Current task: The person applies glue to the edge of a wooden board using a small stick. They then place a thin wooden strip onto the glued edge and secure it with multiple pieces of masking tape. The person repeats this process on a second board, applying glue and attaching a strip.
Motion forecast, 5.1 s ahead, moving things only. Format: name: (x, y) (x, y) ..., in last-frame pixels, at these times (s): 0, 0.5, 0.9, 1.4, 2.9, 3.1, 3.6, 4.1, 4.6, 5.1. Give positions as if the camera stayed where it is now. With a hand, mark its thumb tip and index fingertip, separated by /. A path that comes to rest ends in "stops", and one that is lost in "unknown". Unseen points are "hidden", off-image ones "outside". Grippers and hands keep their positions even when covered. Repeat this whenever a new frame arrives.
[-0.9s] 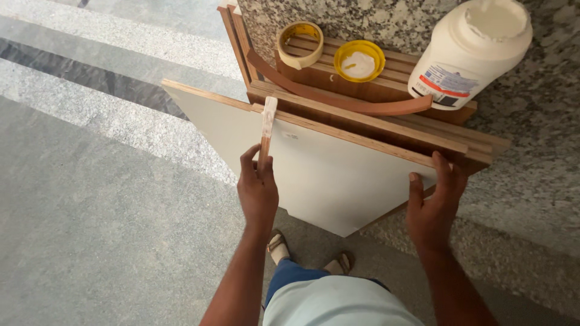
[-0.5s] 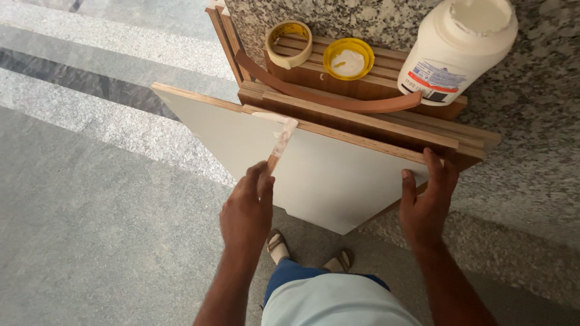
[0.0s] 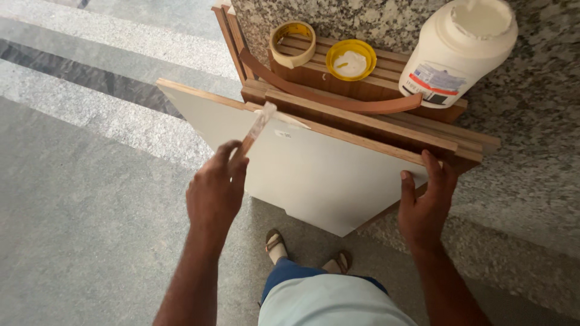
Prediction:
small wooden glue stick: (255, 133) (232, 143) (261, 151) (270, 180) (255, 179) (293, 185) (261, 191) (310, 198) (287, 204) (326, 208)
white laminated plywood board: (337, 175) (327, 189) (321, 197) (323, 199) (319, 207) (319, 208) (319, 210) (319, 215) (319, 215) (311, 214)
left hand: (243, 160)/(235, 147) (221, 178)/(219, 166) (246, 189)/(245, 179) (254, 218)/(251, 203) (245, 218)/(243, 205) (275, 221)/(273, 206) (253, 232)/(250, 219) (291, 238)/(290, 221) (281, 254)/(278, 236) (321, 253)/(315, 234)
right hand: (402, 175)/(426, 153) (399, 204)/(414, 194) (395, 219)/(408, 208) (398, 221)/(410, 211) (397, 229)/(411, 218) (392, 229)/(407, 218) (389, 227)/(405, 219) (388, 230)/(406, 222) (387, 230)/(405, 224) (386, 234)/(401, 222)

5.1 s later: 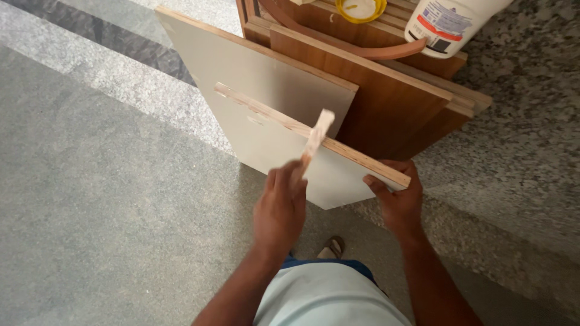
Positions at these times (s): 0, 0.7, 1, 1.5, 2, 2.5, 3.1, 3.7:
small wooden glue stick: (314, 142) (351, 165) (354, 186) (372, 190) (349, 185) (389, 207) (397, 216) (332, 185)
white laminated plywood board: (299, 156) (300, 157) (298, 158) (299, 163) (301, 165) (300, 170) stops
left hand: (305, 183)/(300, 167) (331, 201)/(328, 183) (333, 221)/(331, 198) (348, 226)/(345, 203) (341, 241)/(336, 217) (374, 253)/(370, 228) (381, 267)/(374, 234) (324, 225)/(316, 203)
right hand: (368, 178)/(383, 169) (366, 180)/(382, 169) (368, 181)/(380, 171) (366, 189)/(375, 177) (367, 191)/(376, 178) (365, 197)/(373, 182) stops

